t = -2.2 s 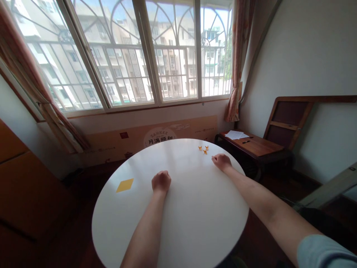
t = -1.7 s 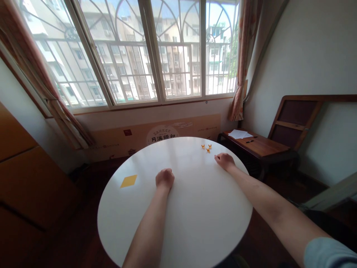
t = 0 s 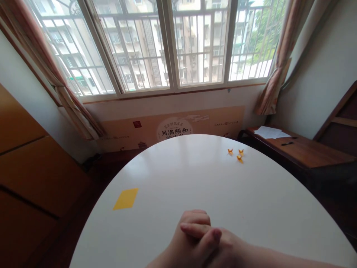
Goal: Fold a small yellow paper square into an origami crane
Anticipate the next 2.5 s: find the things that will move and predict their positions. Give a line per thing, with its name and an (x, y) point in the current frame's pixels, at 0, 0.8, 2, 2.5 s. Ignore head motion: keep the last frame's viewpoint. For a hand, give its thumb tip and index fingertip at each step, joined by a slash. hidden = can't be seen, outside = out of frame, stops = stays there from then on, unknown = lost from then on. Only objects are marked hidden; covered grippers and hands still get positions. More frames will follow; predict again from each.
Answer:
left hand: (216, 231)/(204, 247) (214, 212)/(201, 237) (213, 226)/(204, 238) (210, 220)/(207, 225)
right hand: outside (203, 254)/outside outside outside

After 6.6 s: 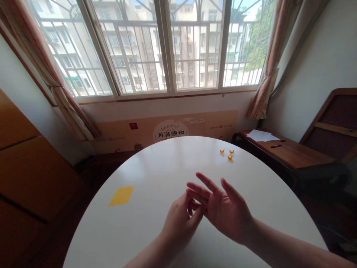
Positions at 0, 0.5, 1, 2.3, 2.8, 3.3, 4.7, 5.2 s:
left hand: (201, 208)/(203, 205) (210, 230)/(227, 228) (225, 252)/(240, 245) (235, 267)/(241, 220) (229, 261)/(218, 206) outside/(210, 223) (215, 256)/(214, 227) (210, 248)/(219, 215)
right hand: (221, 178)/(199, 175) (223, 177)/(200, 173) (219, 177)/(197, 176) (215, 179)/(194, 180) (211, 187)/(188, 200) (203, 194)/(183, 215) (201, 199)/(185, 212) (198, 210)/(189, 208)

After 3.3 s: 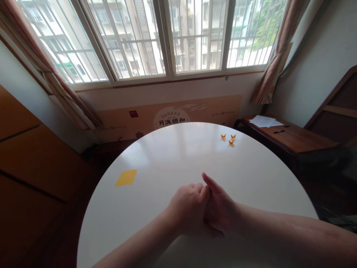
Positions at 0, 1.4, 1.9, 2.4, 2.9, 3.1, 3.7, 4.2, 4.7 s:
left hand: (219, 236)/(208, 199) (212, 225)/(212, 202) (207, 219)/(217, 192) (184, 192)/(192, 197) (185, 197)/(194, 202) (186, 188)/(195, 192) (171, 168)/(167, 161) (173, 170)/(168, 163) (169, 169)/(166, 163)
right hand: (201, 174)/(182, 192) (199, 177)/(184, 189) (196, 187)/(188, 186) (213, 157)/(205, 156) (209, 162)/(201, 161) (206, 164)/(200, 162) (203, 164)/(200, 167) (212, 157)/(206, 159) (211, 154)/(205, 156)

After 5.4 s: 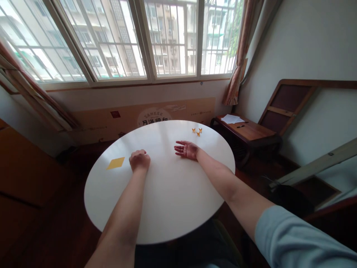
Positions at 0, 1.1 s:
left hand: (145, 155)/(146, 154) (190, 171)/(192, 157)

